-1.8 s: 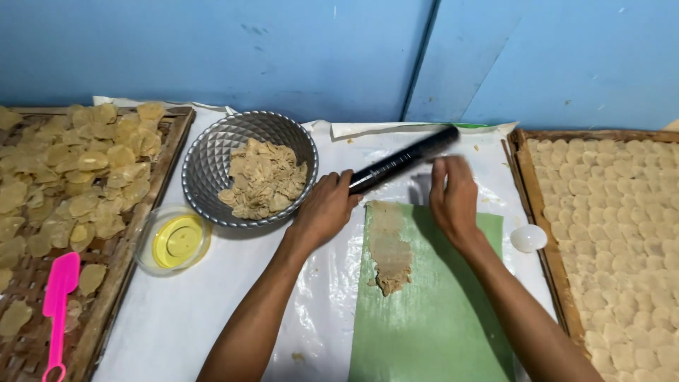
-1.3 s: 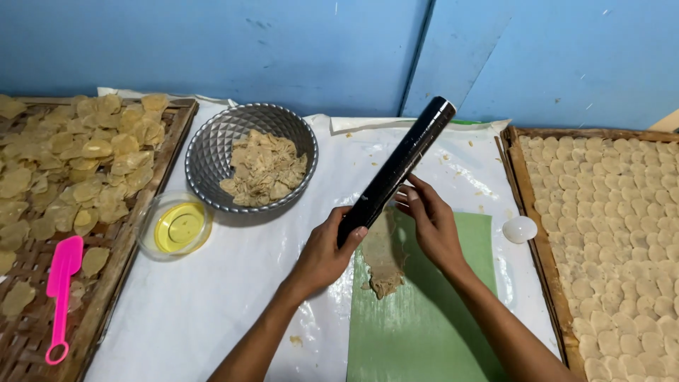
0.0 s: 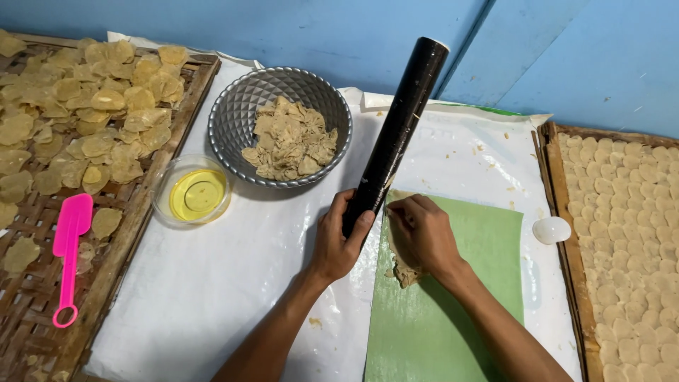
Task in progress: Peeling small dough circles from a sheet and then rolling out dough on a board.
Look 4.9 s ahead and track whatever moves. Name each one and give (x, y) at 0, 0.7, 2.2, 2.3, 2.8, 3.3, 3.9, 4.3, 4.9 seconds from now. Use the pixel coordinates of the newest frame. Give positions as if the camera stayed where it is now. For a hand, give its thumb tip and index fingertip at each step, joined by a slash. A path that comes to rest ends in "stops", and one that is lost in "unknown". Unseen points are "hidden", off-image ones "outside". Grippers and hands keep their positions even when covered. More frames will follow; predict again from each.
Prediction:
black rolling pin: (394, 142) (390, 143) (411, 155) (411, 173) (405, 208) (406, 200) (403, 193) (403, 158) (374, 140)
flattened sheet of tan dough: (401, 253) (401, 253) (401, 253) (401, 253) (401, 253) (401, 253) (401, 253) (401, 253) (407, 237)
left hand: (369, 212)/(364, 197) (371, 215)/(365, 197) (368, 212)/(351, 182) (367, 217)/(354, 184) (359, 218)/(365, 192) (379, 195)/(361, 165) (390, 186)/(369, 150) (373, 190)/(362, 176) (353, 176)/(352, 187)
right hand: (394, 214)/(394, 205) (397, 188)/(399, 176) (397, 215)/(394, 203) (395, 222)/(392, 204) (424, 218)/(420, 198) (417, 181)/(422, 159) (419, 158)/(427, 138) (449, 139)/(448, 135) (403, 188)/(404, 191)

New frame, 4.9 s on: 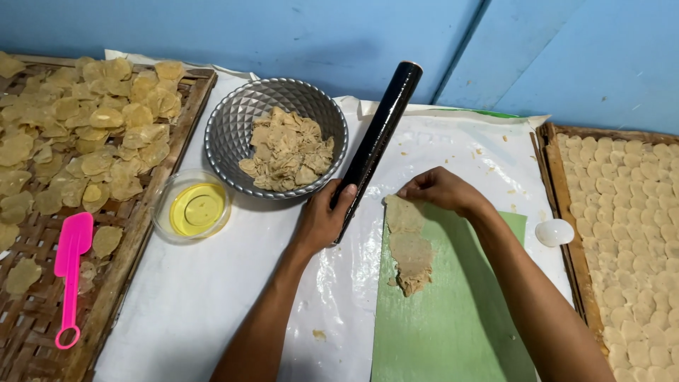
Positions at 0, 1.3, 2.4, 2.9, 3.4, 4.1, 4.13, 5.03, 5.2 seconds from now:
black rolling pin: (371, 150) (375, 153) (414, 222) (414, 221) (411, 223) (406, 250) (406, 249) (426, 251) (425, 245)
flattened sheet of tan dough: (408, 244) (411, 248) (426, 244) stops
left hand: (352, 186)/(352, 196) (356, 187)/(356, 197) (371, 236)/(376, 204) (381, 225)/(369, 189) (379, 225)/(367, 190) (369, 263)/(369, 234) (369, 264)/(368, 233) (396, 245)/(387, 215) (398, 221)/(382, 191)
right hand: (402, 195)/(404, 198) (402, 210)/(402, 207) (423, 214)/(432, 192) (427, 206)/(442, 171) (427, 201)/(438, 171) (437, 278)/(436, 254) (433, 286)/(433, 264) (440, 270)/(443, 247) (447, 226)/(456, 200)

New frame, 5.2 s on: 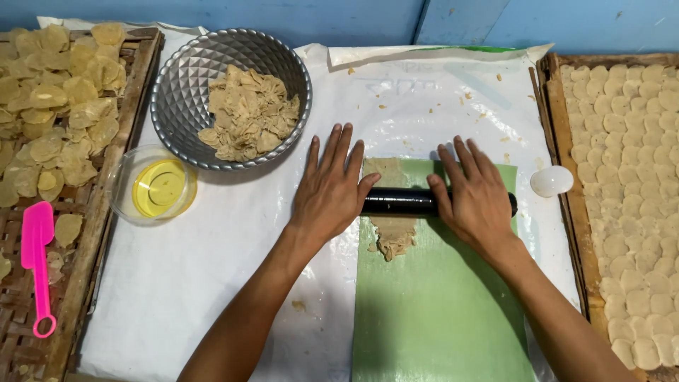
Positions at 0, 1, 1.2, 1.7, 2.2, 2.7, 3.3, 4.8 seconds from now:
black rolling pin: (410, 202) (408, 220) (407, 222) (405, 226) (404, 232) (404, 238) (414, 200) (412, 166)
left hand: (378, 179)/(360, 146) (379, 235)/(356, 187) (372, 229)/(359, 194) (376, 234)/(373, 198) (378, 245)/(376, 210) (352, 246)/(374, 220) (360, 212)/(383, 180) (393, 118)/(371, 84)
right hand: (433, 179)/(443, 149) (433, 232)/(449, 184) (418, 253)/(425, 207) (397, 271)/(391, 246) (431, 248)/(429, 229) (422, 219)/(422, 200) (446, 199)/(452, 167) (440, 115)/(447, 95)

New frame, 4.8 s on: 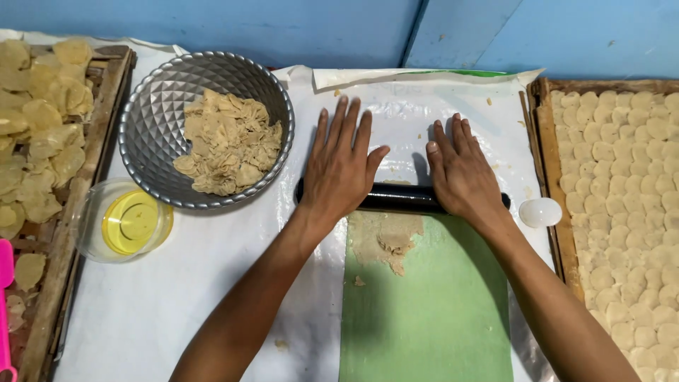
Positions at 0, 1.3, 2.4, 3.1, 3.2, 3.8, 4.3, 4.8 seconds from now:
black rolling pin: (403, 197) (399, 213) (398, 182) (399, 140) (400, 141) (377, 111) (418, 141) (449, 157)
left hand: (384, 151)/(362, 114) (380, 220)/(359, 176) (381, 149)/(361, 119) (349, 167)/(340, 176) (342, 168)/(340, 180) (338, 184)/(332, 180) (362, 209)/(359, 197) (390, 230)/(377, 205)
right hand: (432, 147)/(438, 125) (416, 212)/(423, 170) (420, 141)/(428, 120) (471, 150)/(454, 130) (449, 157)/(443, 135) (444, 204)/(443, 183) (435, 216)/(435, 204) (427, 209)/(427, 195)

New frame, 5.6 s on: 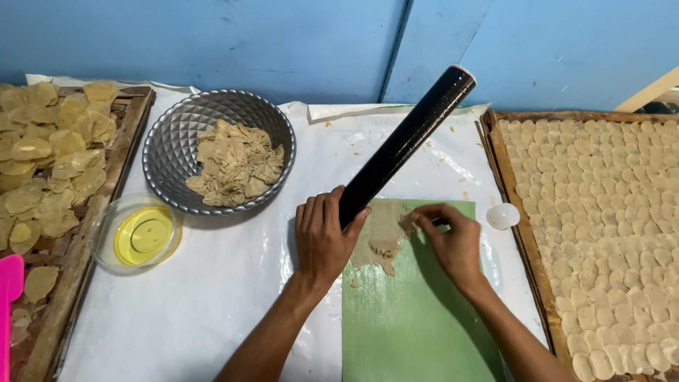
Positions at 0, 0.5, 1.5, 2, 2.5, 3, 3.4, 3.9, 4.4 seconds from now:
black rolling pin: (399, 150) (412, 206) (400, 229) (400, 218) (400, 232) (404, 228) (400, 220) (395, 204) (396, 205)
left hand: (370, 212)/(342, 190) (372, 236)/(359, 208) (376, 263)/(366, 221) (377, 225)/(360, 190) (385, 254)/(375, 221) (390, 245)/(376, 208) (389, 225)/(368, 191) (384, 185)/(361, 163) (383, 183)/(364, 157)
right hand: (421, 216)/(422, 208) (429, 245)/(426, 224) (434, 242)/(438, 207) (433, 219)/(433, 186) (435, 241)/(437, 208) (436, 237)/(441, 201) (430, 218)/(436, 185) (426, 182)/(427, 161) (426, 177)/(427, 157)

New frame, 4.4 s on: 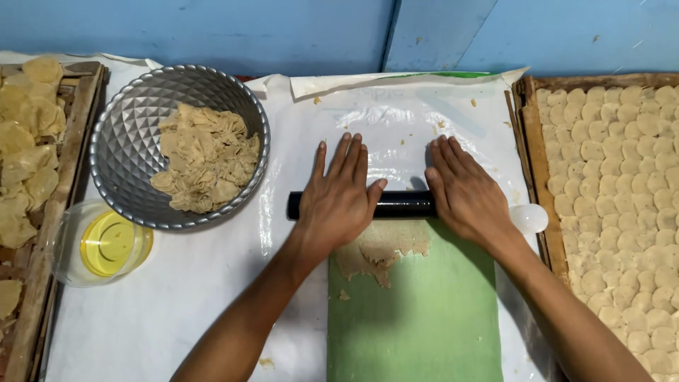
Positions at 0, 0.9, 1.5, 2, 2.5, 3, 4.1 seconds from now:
black rolling pin: (397, 205) (380, 190) (388, 184) (388, 174) (389, 173) (374, 184) (354, 217)
left hand: (381, 181)/(359, 147) (342, 172)/(329, 169) (338, 141)/(323, 180) (332, 136)/(318, 175) (339, 131)/(326, 165) (350, 192)/(340, 172) (327, 259)/(314, 214)
right hand: (432, 172)/(436, 144) (453, 140)/(437, 137) (416, 199)/(410, 186) (373, 196)/(372, 179) (353, 208)/(350, 199) (361, 227)/(343, 201) (375, 222)/(377, 183)

